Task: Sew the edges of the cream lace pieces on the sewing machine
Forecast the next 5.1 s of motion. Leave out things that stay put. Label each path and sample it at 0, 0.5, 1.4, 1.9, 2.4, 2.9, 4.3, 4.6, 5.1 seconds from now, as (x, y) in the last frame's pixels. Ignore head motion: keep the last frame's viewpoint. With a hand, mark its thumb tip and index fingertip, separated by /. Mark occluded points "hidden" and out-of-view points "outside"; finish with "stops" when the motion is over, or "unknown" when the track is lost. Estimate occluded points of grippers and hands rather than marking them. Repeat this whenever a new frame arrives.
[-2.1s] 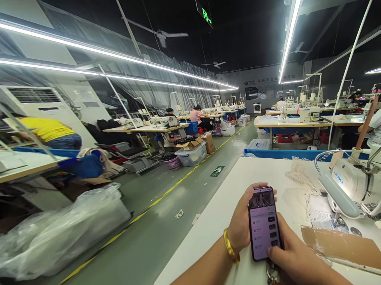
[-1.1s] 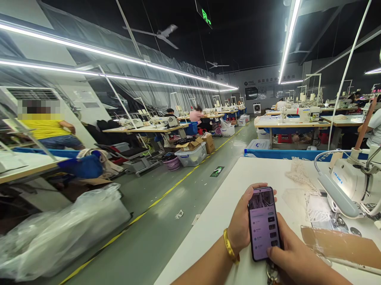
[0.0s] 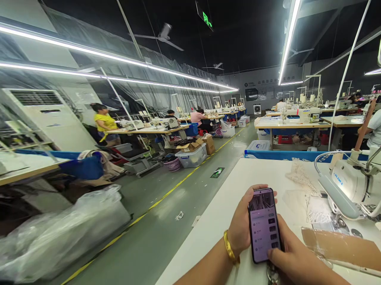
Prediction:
right hand: (270, 254)/(259, 225) (270, 255)/(259, 224) (271, 256)/(259, 225) (271, 256)/(259, 225) (270, 255)/(259, 225) (270, 255)/(259, 224) (270, 254)/(258, 224) (270, 248)/(260, 220) (270, 225)/(263, 218)

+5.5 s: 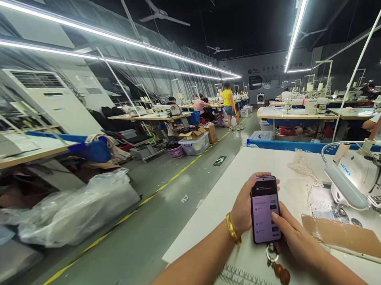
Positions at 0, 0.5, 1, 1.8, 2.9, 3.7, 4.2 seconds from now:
right hand: (271, 210)/(263, 204) (269, 219)/(263, 202) (270, 243)/(259, 210) (273, 245)/(260, 212) (273, 247)/(260, 208) (277, 247)/(263, 206) unknown

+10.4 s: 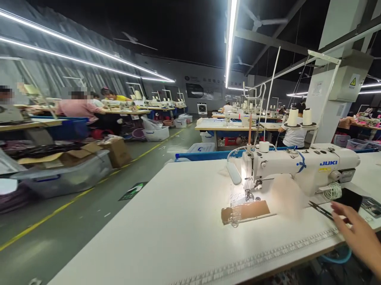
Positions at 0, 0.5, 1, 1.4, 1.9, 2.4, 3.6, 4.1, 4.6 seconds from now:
sheer cream lace piece: hidden hidden (288, 203) (251, 212) (245, 222) (244, 230) (234, 226) (241, 218) (242, 217)

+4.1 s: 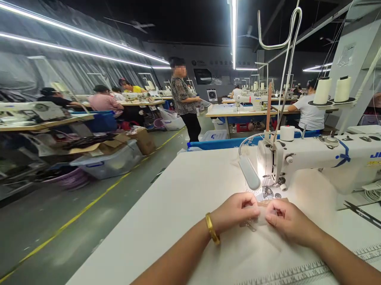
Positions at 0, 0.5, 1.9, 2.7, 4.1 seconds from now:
left hand: (264, 213)/(253, 213) (264, 211)/(257, 213) (266, 209)/(259, 212) (265, 209)/(257, 210) (264, 207)/(262, 210)
right hand: (265, 216)/(273, 223) (265, 218)/(267, 219) (267, 209)/(272, 216) (268, 208)/(272, 214) (270, 204)/(274, 213)

